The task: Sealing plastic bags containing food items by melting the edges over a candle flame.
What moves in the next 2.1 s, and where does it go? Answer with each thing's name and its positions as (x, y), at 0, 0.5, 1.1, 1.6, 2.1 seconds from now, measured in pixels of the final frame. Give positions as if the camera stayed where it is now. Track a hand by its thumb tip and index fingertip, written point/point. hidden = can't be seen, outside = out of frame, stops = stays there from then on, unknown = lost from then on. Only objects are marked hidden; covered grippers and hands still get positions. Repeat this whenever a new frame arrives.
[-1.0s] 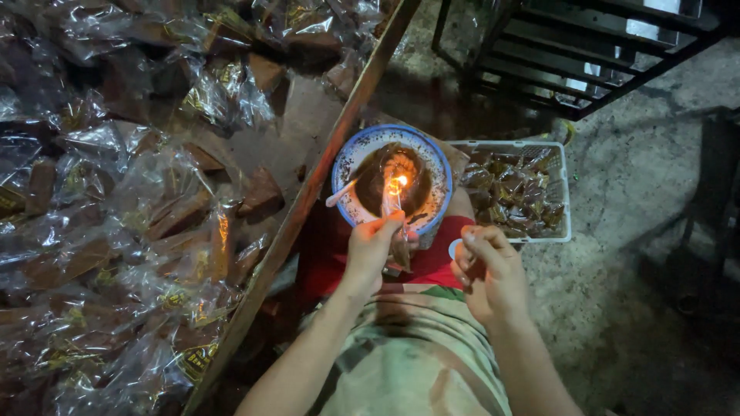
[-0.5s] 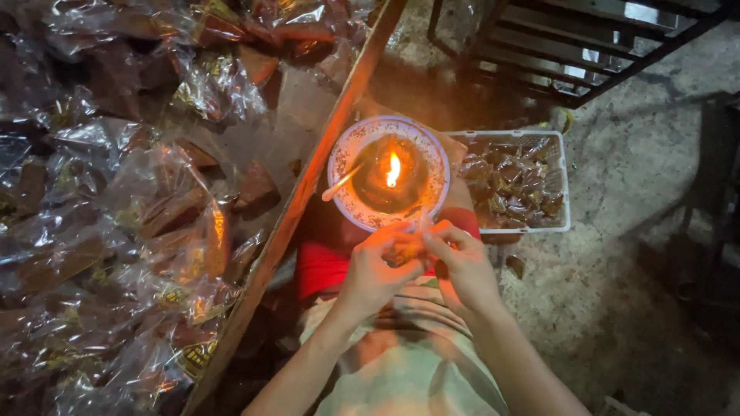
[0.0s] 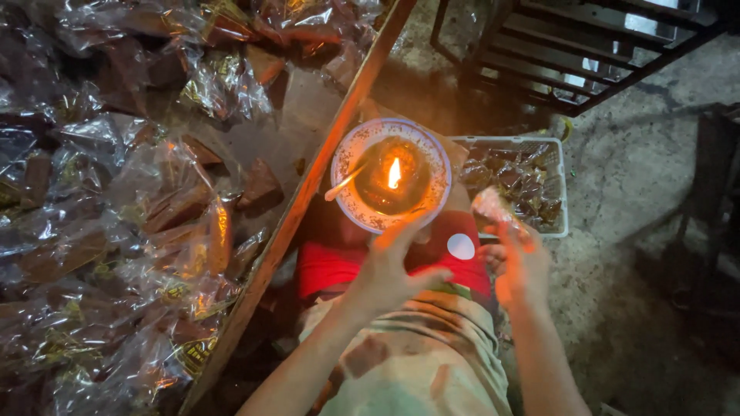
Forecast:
clear food bag with yellow label: (223, 86) (223, 86) (226, 84) (238, 93) (398, 267)
left hand: (440, 274)/(434, 213) (277, 186)/(259, 150) (255, 98)/(252, 101) (253, 102)/(238, 99) (402, 272)/(401, 269)
right hand: (505, 229)/(502, 234) (486, 239)/(487, 237) (465, 258)/(463, 255) (464, 261)/(464, 259) (420, 248)/(423, 258)

